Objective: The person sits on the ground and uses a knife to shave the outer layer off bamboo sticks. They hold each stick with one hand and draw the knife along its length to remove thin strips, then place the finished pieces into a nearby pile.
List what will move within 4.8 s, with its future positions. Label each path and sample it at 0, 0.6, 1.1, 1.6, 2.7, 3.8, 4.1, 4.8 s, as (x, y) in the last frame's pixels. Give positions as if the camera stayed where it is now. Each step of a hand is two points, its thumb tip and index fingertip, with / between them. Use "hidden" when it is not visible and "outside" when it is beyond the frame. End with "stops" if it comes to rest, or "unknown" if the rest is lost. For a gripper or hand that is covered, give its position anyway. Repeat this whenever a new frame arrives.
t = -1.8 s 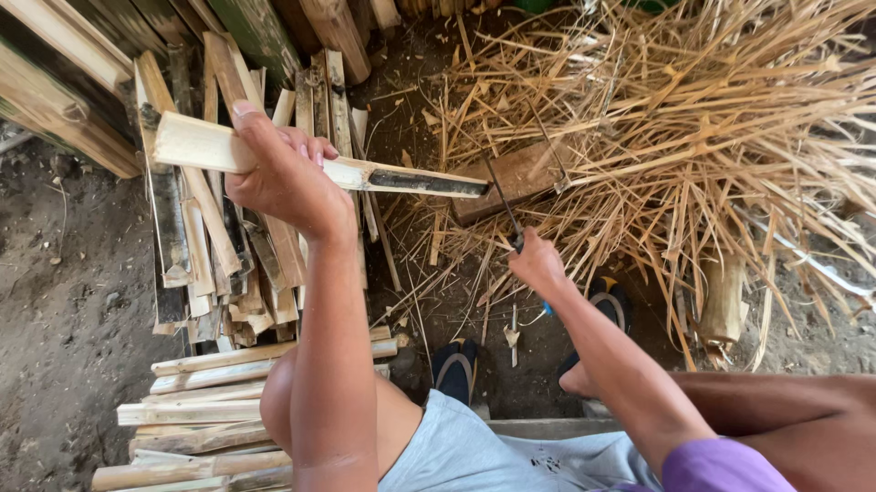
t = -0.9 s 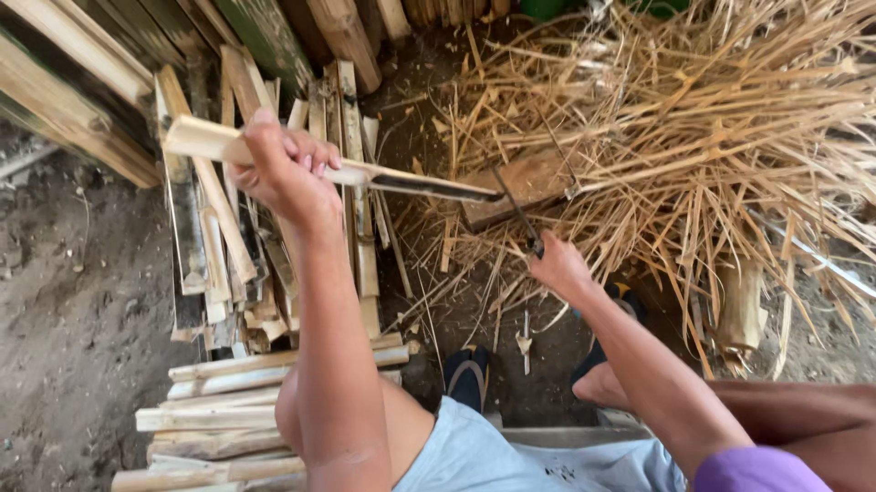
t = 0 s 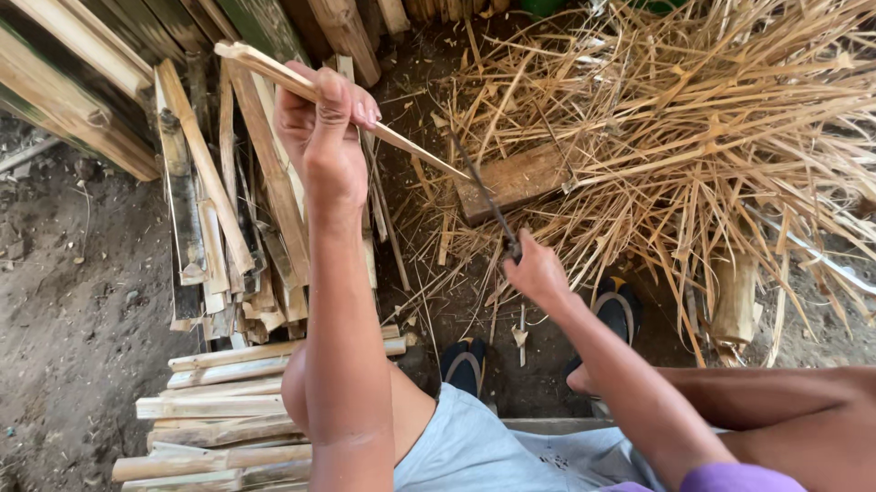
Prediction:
long knife with blue handle: (501, 223) (507, 224) (507, 214) (515, 222) (277, 417) (341, 231) (375, 201) (517, 212)
bamboo slat with dark patch: (359, 119) (349, 119) (347, 117) (340, 112) (230, 477) outside stops
tan bamboo slat with pale inner face: (271, 171) (271, 171) (271, 171) (271, 171) (271, 171) (255, 148) (265, 132) (445, 97)
left hand: (332, 83)/(339, 98) (317, 80)/(327, 92) (304, 74)/(312, 84) (287, 57)/(296, 68) (247, 477)/outside (287, 235)/(273, 233) (302, 199)/(318, 216) (432, 42)/(433, 60)
right hand: (508, 259)/(515, 253) (521, 258)/(522, 248) (508, 247)/(525, 212) (521, 256)/(536, 232) (318, 430)/(317, 411) (349, 266)/(359, 259) (378, 244)/(389, 236) (522, 254)/(543, 240)

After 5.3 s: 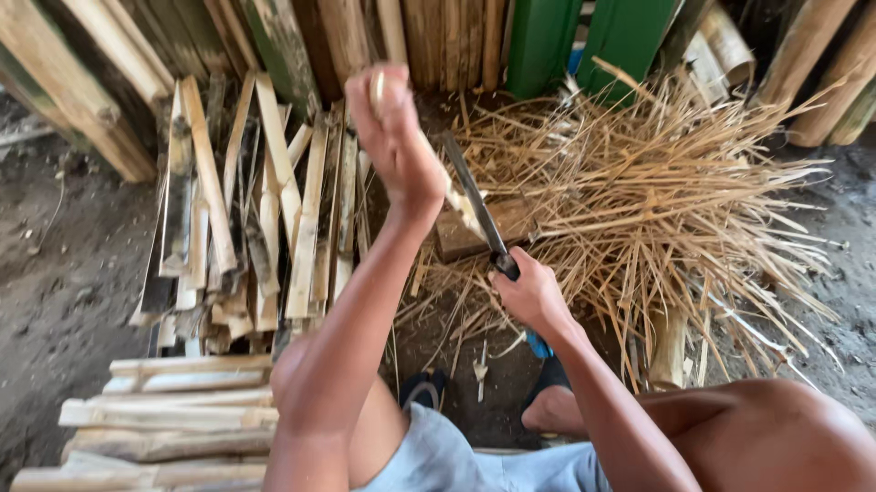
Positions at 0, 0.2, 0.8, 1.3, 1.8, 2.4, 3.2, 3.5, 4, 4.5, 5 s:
long knife with blue handle: (491, 235) (545, 181) (488, 220) (457, 199) (454, 194) (468, 200) (483, 220) (442, 207) (495, 238) (443, 189) (426, 190)
tan bamboo slat with pale inner face: (431, 164) (423, 143) (424, 147) (436, 175) (424, 167) (423, 162) (403, 150) (387, 146) (383, 148) (420, 178) (428, 180)
left hand: (395, 78)/(396, 71) (388, 82)/(393, 69) (389, 86)/(390, 82) (407, 127)/(390, 121) (403, 122)/(387, 118) (388, 111)/(367, 106) (357, 90)/(344, 89) (328, 77)/(316, 67) (335, 77)/(318, 56) (402, 158)/(378, 143) (411, 154)/(383, 140)
right hand: (491, 269)/(503, 267) (519, 256)/(531, 242) (495, 266)/(510, 261) (473, 266)/(489, 250) (469, 261)/(487, 247) (482, 249)/(492, 230) (485, 252)/(490, 236) (467, 255)/(477, 229) (498, 266)/(511, 251) (462, 253)/(475, 235) (469, 253)/(479, 240)

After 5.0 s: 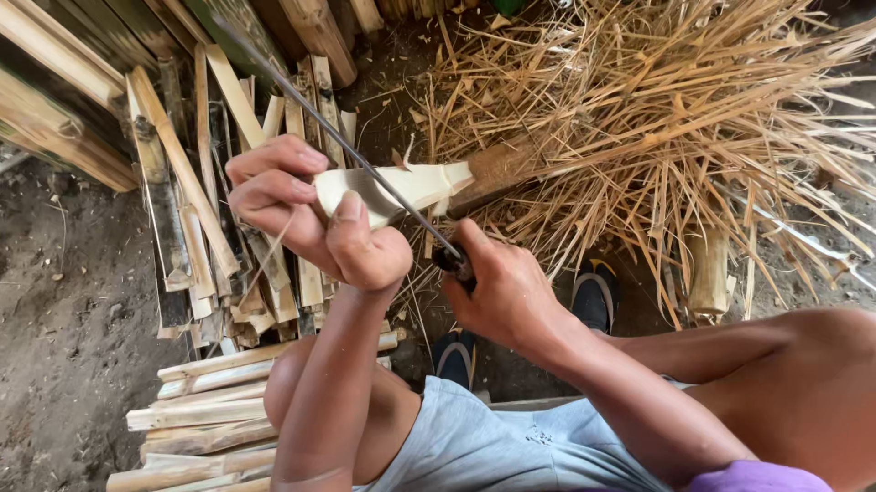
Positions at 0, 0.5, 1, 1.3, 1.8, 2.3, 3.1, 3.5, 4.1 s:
long knife with blue handle: (397, 198) (450, 204) (452, 195) (392, 193) (486, 200) (444, 200) (440, 194) (451, 199) (439, 207)
tan bamboo slat with pale inner face: (394, 189) (377, 181) (333, 167) (323, 159) (293, 143) (374, 186) (370, 187) (350, 190) (329, 181)
left hand: (345, 196)/(301, 189) (305, 184)/(263, 165) (227, 151)/(183, 127) (250, 149)/(215, 119) (104, 123)/(152, 79) (232, 171)/(286, 170) (236, 185)/(297, 179) (203, 173)/(260, 167) (173, 168)/(227, 164)
right hand: (461, 263)/(471, 243) (471, 240)/(474, 209) (466, 227)/(475, 194) (444, 248)/(456, 218) (491, 238)/(501, 222) (476, 265)/(481, 259) (461, 263)/(471, 247) (474, 248)/(474, 225) (465, 246)/(473, 233)

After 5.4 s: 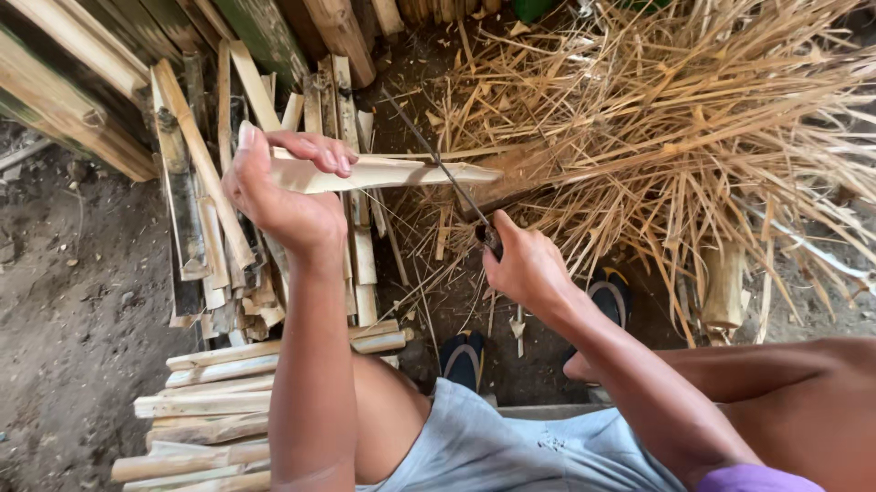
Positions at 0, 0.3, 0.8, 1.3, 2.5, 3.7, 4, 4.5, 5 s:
long knife with blue handle: (463, 193) (490, 198) (510, 207) (488, 199) (482, 193) (479, 178) (479, 180) (508, 191) (523, 199)
tan bamboo slat with pale inner face: (381, 172) (373, 171) (361, 180) (345, 171) (404, 138) (403, 124) (395, 115) (355, 103) (348, 105)
left hand: (255, 139)/(313, 160) (252, 147)/(303, 166) (212, 144)/(267, 158) (174, 145)/(230, 158) (401, 116)/(345, 113) (400, 89)/(341, 93) (383, 75)/(333, 78) (325, 52)/(275, 48) (295, 55)/(224, 43)
right hand: (488, 256)/(500, 239) (503, 242)/(508, 228) (520, 242)/(524, 223) (517, 236)/(523, 217) (500, 257)/(516, 240) (489, 240)/(506, 224) (496, 238)/(508, 226) (516, 237)/(521, 225) (531, 236)/(545, 218)

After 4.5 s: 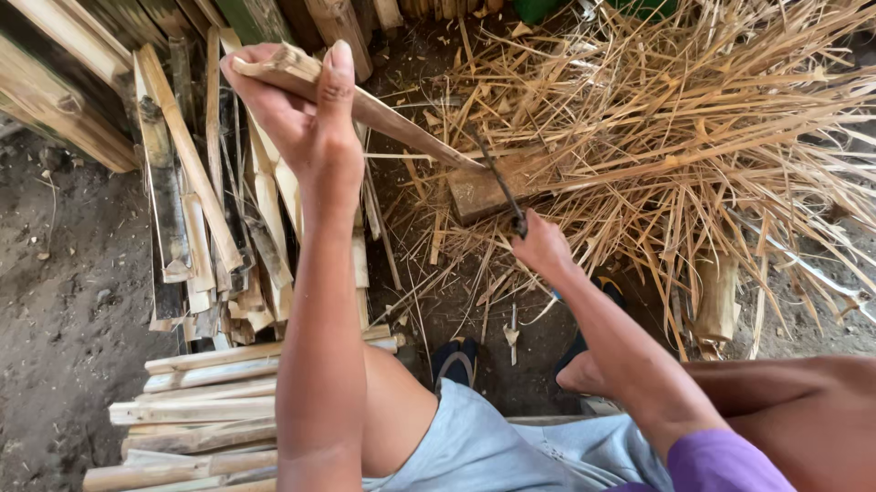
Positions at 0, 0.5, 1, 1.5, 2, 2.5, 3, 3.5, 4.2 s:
long knife with blue handle: (509, 201) (523, 208) (537, 222) (556, 229) (456, 216) (455, 214) (465, 208) (428, 213) (505, 213)
tan bamboo slat with pale inner face: (370, 112) (361, 113) (397, 202) (407, 58) (372, 157) (388, 169) (391, 168) (375, 170) (351, 164)
left hand: (342, 60)/(290, 54) (311, 62)/(237, 47) (424, 152)/(457, 208) (458, 103)/(461, 86) (284, 113)/(307, 124) (350, 143)/(303, 132) (318, 145)/(321, 141) (300, 143)/(314, 126) (265, 124)/(293, 137)
right hand: (516, 247)/(521, 235) (530, 246)/(543, 228) (541, 249)/(555, 234) (555, 268)/(570, 245) (479, 272)/(489, 264) (475, 278)/(492, 265) (477, 270)/(488, 257) (473, 262)/(479, 252) (504, 234)/(518, 211)

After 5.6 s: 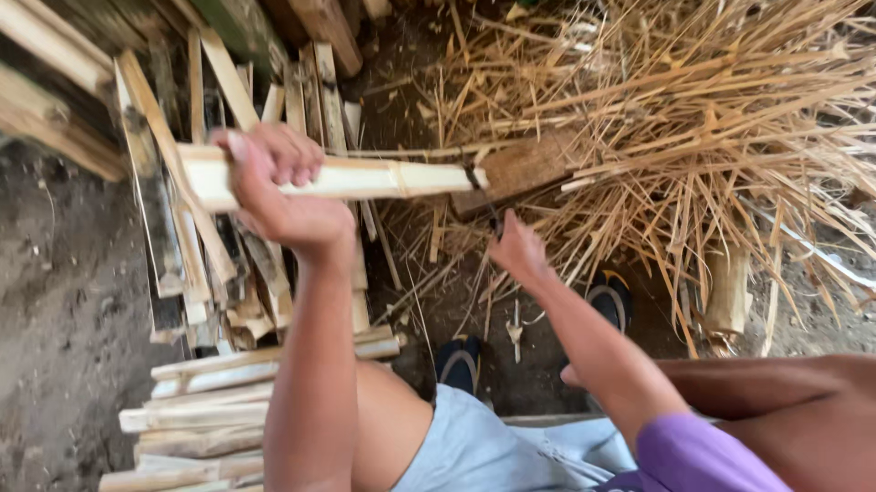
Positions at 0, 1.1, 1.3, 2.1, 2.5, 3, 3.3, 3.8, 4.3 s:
long knife with blue handle: (490, 212) (436, 224) (482, 205) (455, 227) (478, 219) (529, 212) (518, 229) (488, 209) (462, 215)
tan bamboo slat with pale inner face: (339, 178) (376, 200) (355, 190) (369, 196) (374, 194) (347, 186) (343, 183) (353, 145) (361, 153)
left hand: (241, 151)/(264, 177) (306, 167)/(335, 187) (254, 152)/(298, 185) (326, 157)/(349, 203) (319, 159)/(342, 201) (244, 140)/(270, 179) (243, 135)/(269, 170) (355, 119)/(332, 122) (329, 116)/(311, 116)
right hand: (488, 244)/(506, 211) (469, 276)/(481, 257) (492, 256)/(505, 239) (488, 286)/(504, 266) (494, 282)/(510, 261) (537, 254)/(547, 237) (520, 256)/(531, 239) (509, 267)/(522, 260) (485, 276)/(496, 256)

